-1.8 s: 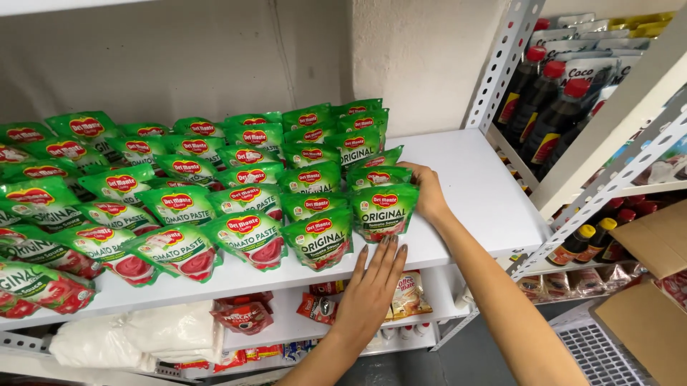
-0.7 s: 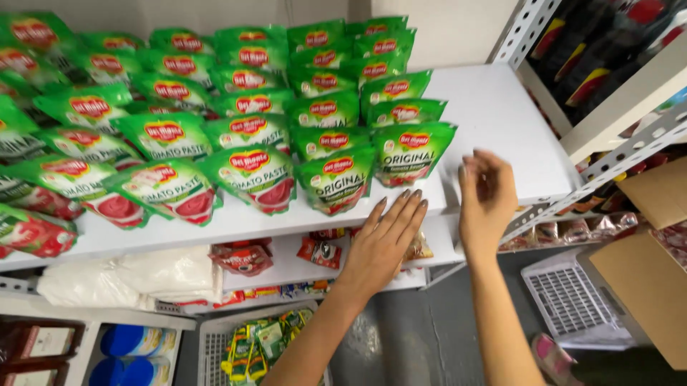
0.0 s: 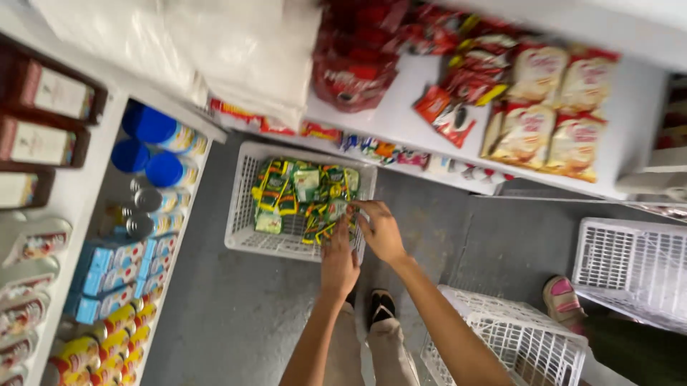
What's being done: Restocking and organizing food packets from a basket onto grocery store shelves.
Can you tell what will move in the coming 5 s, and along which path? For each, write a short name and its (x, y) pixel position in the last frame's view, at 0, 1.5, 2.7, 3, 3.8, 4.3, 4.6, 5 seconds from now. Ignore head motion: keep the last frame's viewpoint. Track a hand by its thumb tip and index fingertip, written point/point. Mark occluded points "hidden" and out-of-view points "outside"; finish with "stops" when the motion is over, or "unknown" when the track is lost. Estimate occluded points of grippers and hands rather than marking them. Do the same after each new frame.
green Del Monte Original tomato sauce pouch: hidden (281, 224) (292, 220) (315, 234) (423, 250) (547, 210) outside outside
left hand: (354, 251)/(342, 222) (294, 208)/(297, 211) (286, 227)/(284, 216) (310, 228)/(309, 221) (426, 246)/(424, 239) (521, 265)/(504, 222) outside outside
right hand: (363, 216)/(356, 200) (322, 219)/(321, 209) (302, 228)/(295, 217) (323, 240)/(326, 228) (411, 243)/(412, 226) (535, 220)/(552, 198) outside outside

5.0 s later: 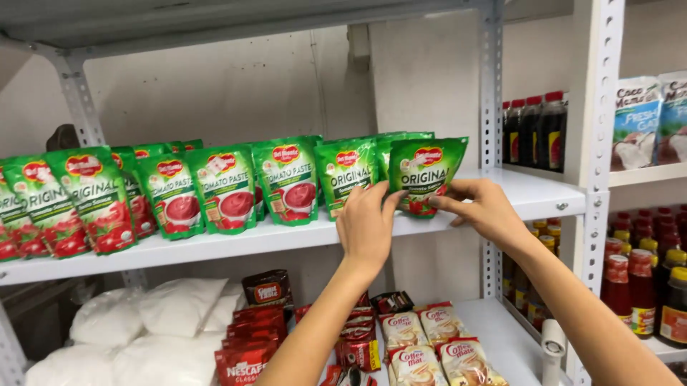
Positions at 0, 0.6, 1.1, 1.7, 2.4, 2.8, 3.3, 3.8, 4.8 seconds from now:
green Del Monte Original tomato sauce pouch: (424, 175) (415, 170) (410, 170) (411, 170) (408, 170) (407, 171) hidden hidden hidden
left hand: (400, 192)/(388, 186) (397, 197)/(386, 186) (412, 205)/(390, 194) (393, 210)/(384, 204) (369, 210)/(368, 196) (367, 280)/(381, 251) outside outside outside
right hand: (435, 199)/(433, 197) (443, 205)/(435, 195) (440, 202)/(440, 203) (440, 202)/(440, 200) (438, 200)/(440, 200) (456, 189)/(461, 181) outside outside outside

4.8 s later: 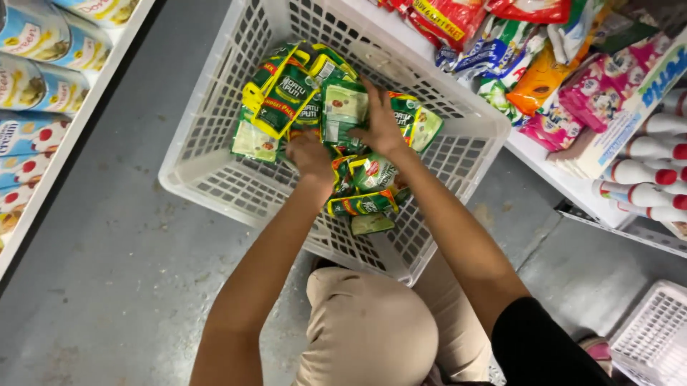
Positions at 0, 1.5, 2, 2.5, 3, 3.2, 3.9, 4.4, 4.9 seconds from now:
green Del Monte Original tomato sauce pouch: hidden hidden (304, 99) (305, 93) (311, 91) (321, 68) (470, 209) hidden hidden
dark green packet with pale back label: (345, 113) (379, 172) (372, 175) (372, 169) (364, 173) (364, 173) (364, 173) (364, 173) hidden
green and yellow Datu Puti packet: (286, 96) (315, 145) (291, 186) (252, 148) (252, 148) (252, 148) (252, 148) (252, 148) hidden
left hand: (313, 159)/(303, 141) (287, 113)/(320, 81) (333, 157)/(297, 151) (288, 101)/(269, 118) (288, 107)/(290, 104) (292, 113)/(295, 110) (460, 189)/(455, 170) unknown
right hand: (352, 134)/(368, 75) (381, 143)/(374, 138) (371, 142)/(368, 138) (373, 137)/(367, 131) (366, 135)/(359, 128) (338, 157)/(330, 126) (454, 171)/(439, 166) outside unknown

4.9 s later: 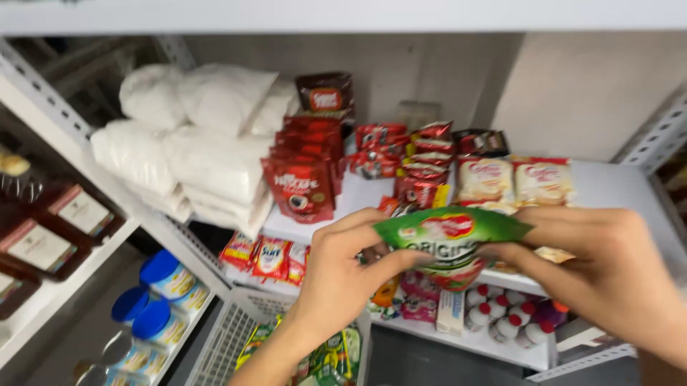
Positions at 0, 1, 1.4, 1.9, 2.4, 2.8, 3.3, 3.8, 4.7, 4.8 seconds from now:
green Del Monte Original tomato sauce pouch: (451, 247) outside outside outside outside outside hidden hidden hidden hidden
left hand: (416, 258)/(413, 244) outside outside outside outside outside unknown
right hand: (505, 253)/(494, 236) outside outside outside outside outside outside (333, 274)/(329, 245) (285, 355)/(282, 343) (297, 355)/(294, 344)

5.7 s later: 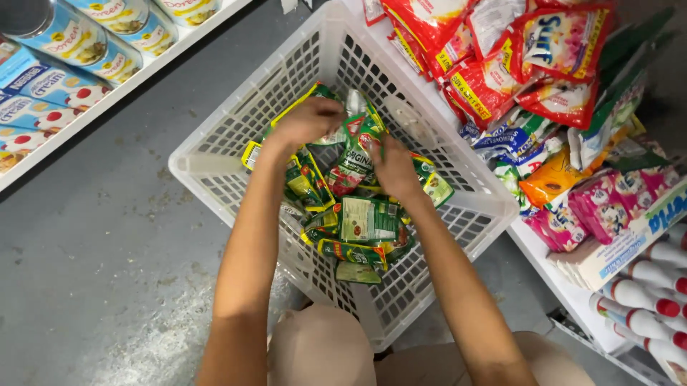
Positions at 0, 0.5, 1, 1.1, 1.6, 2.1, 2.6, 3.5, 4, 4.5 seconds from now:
green Del Monte Original tomato sauce pouch: (343, 120) (372, 135) (365, 128) (368, 131) (362, 137) (376, 120) (381, 98) (404, 176) hidden hidden
left hand: (339, 122)/(337, 122) (338, 147)/(361, 106) (361, 155)/(373, 131) (366, 152)/(378, 126) (367, 105)/(369, 102) (364, 111)/(365, 99) (346, 131)/(354, 121) (409, 174)/(412, 142) unknown
right hand: (371, 150)/(379, 136) (385, 130)/(380, 127) (389, 128)/(389, 118) (390, 128)/(389, 118) (376, 131)/(380, 118) (381, 131)/(378, 130) (381, 141)/(377, 117) (421, 143)/(412, 142) unknown

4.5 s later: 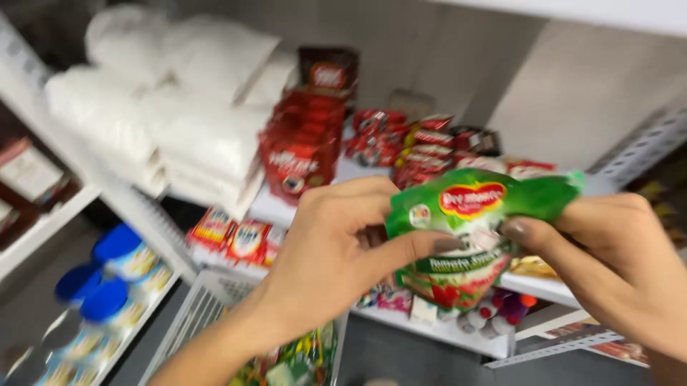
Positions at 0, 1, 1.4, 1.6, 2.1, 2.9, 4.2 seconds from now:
green Del Monte Original tomato sauce pouch: (464, 238) outside outside outside outside outside outside
left hand: (435, 243)/(419, 229) outside outside outside outside outside outside
right hand: (526, 228)/(512, 230) outside outside outside outside outside outside

